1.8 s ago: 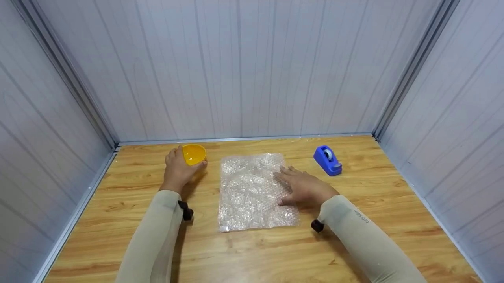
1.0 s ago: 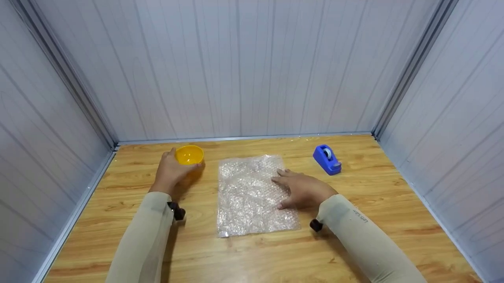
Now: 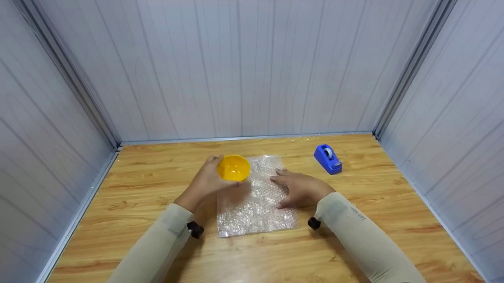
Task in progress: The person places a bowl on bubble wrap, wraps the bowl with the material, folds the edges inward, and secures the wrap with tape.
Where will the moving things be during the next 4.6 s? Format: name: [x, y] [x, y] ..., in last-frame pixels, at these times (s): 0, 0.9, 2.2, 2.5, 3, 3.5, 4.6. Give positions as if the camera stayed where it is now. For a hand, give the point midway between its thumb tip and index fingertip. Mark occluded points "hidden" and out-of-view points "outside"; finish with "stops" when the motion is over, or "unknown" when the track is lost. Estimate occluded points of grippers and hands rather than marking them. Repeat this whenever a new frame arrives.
yellow bowl: [234, 169] [254, 184] stops
left hand: [230, 167] [250, 183] [250, 184] [250, 184] [249, 183] [250, 183] [247, 172]
right hand: [271, 191] [269, 191] [287, 218] [290, 220] [290, 213] [280, 196] [257, 172]

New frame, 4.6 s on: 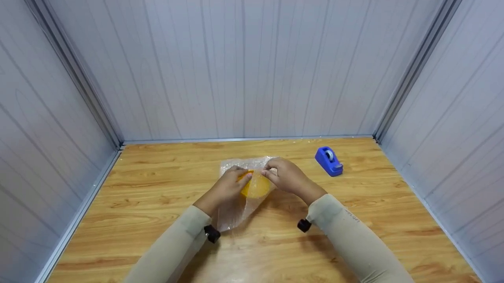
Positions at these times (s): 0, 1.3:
right hand: [260, 173] [281, 162]

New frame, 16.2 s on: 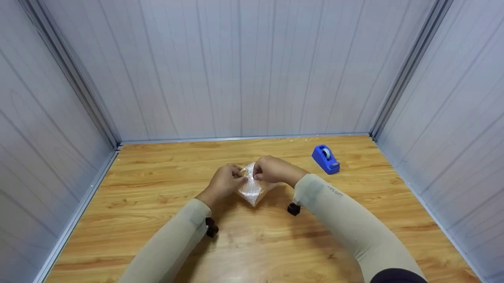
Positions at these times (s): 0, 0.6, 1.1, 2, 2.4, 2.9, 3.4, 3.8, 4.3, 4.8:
left hand: [243, 179] [244, 179] [243, 181] [244, 180] [244, 180] [243, 181] [243, 180] [244, 174] [241, 165] [226, 152]
right hand: [253, 178] [258, 179] [258, 179] [257, 174] [254, 176] [257, 177] [258, 177] [258, 176] [262, 164] [272, 146]

